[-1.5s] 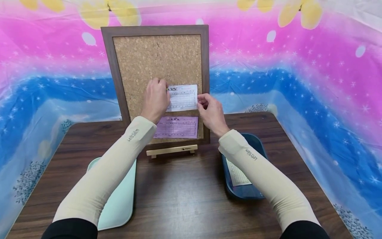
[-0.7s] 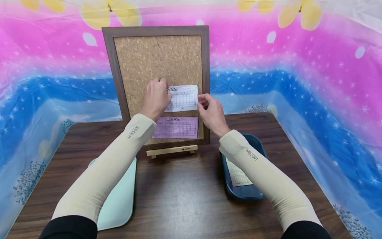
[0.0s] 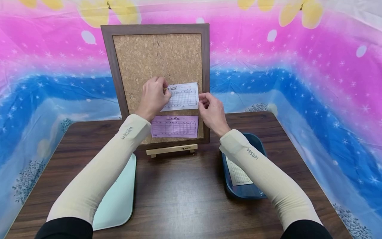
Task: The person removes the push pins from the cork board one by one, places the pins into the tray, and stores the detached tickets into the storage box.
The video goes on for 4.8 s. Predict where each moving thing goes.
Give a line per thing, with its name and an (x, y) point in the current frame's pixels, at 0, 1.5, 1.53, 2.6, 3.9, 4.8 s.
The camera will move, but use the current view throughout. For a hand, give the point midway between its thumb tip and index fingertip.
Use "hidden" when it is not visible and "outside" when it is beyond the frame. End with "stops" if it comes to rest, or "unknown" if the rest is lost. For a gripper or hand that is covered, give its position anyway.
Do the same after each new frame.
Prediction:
white paper ticket: (177, 97) (180, 94) (181, 94) (191, 97) (215, 109) (241, 133)
left hand: (164, 91) (145, 99) (144, 100) (124, 118) (112, 150) (112, 161)
right hand: (195, 101) (201, 100) (202, 100) (211, 105) (231, 120) (256, 143)

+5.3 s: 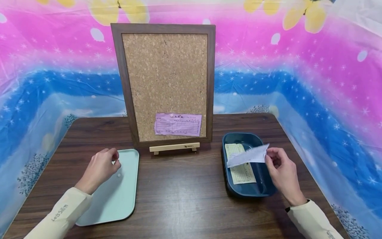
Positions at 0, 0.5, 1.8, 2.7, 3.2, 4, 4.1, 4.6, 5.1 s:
white paper ticket: (247, 157) (246, 161) (242, 166) (238, 169) stops
left hand: (117, 159) (119, 164) (119, 171) (121, 163) (124, 158) (127, 154) (127, 154) (131, 143) (141, 133)
right hand: (259, 152) (251, 164) (247, 175) (243, 167) (238, 160) (230, 150) (230, 150) (222, 139) (210, 129)

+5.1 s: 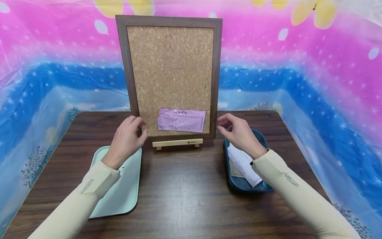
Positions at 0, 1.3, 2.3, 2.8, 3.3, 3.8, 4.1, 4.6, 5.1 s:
left hand: (145, 128) (160, 122) (165, 122) (168, 120) (171, 119) (172, 115) (173, 113) stops
right hand: (214, 126) (201, 121) (201, 118) (201, 118) (200, 117) stops

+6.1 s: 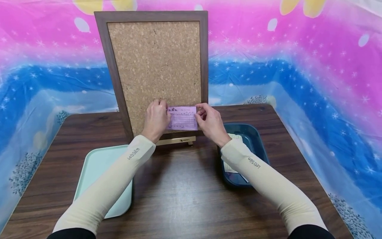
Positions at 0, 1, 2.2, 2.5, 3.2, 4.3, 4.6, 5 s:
purple paper ticket: (175, 118) (176, 118) (187, 116) (190, 117) (198, 118) (218, 123) (221, 125) (227, 128)
small push pin: hidden hidden (158, 122) (157, 122) (149, 124) hidden hidden hidden
left hand: (164, 110) (160, 113) (152, 121) (151, 122) (144, 124) (133, 134) (128, 136) (119, 136)
right hand: (192, 112) (192, 112) (205, 109) (208, 110) (216, 112) (234, 121) (239, 123) (244, 126)

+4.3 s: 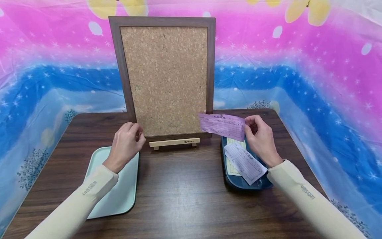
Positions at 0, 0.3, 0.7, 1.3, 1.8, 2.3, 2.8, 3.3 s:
purple paper ticket: (223, 125) (226, 128) (231, 131) (235, 137) (239, 142) (245, 145) (248, 154) (246, 164)
left hand: (140, 133) (135, 135) (126, 135) (123, 144) (122, 154) (121, 160) (122, 163) (122, 166)
right hand: (239, 124) (243, 126) (248, 129) (253, 134) (256, 140) (261, 146) (265, 155) (261, 159)

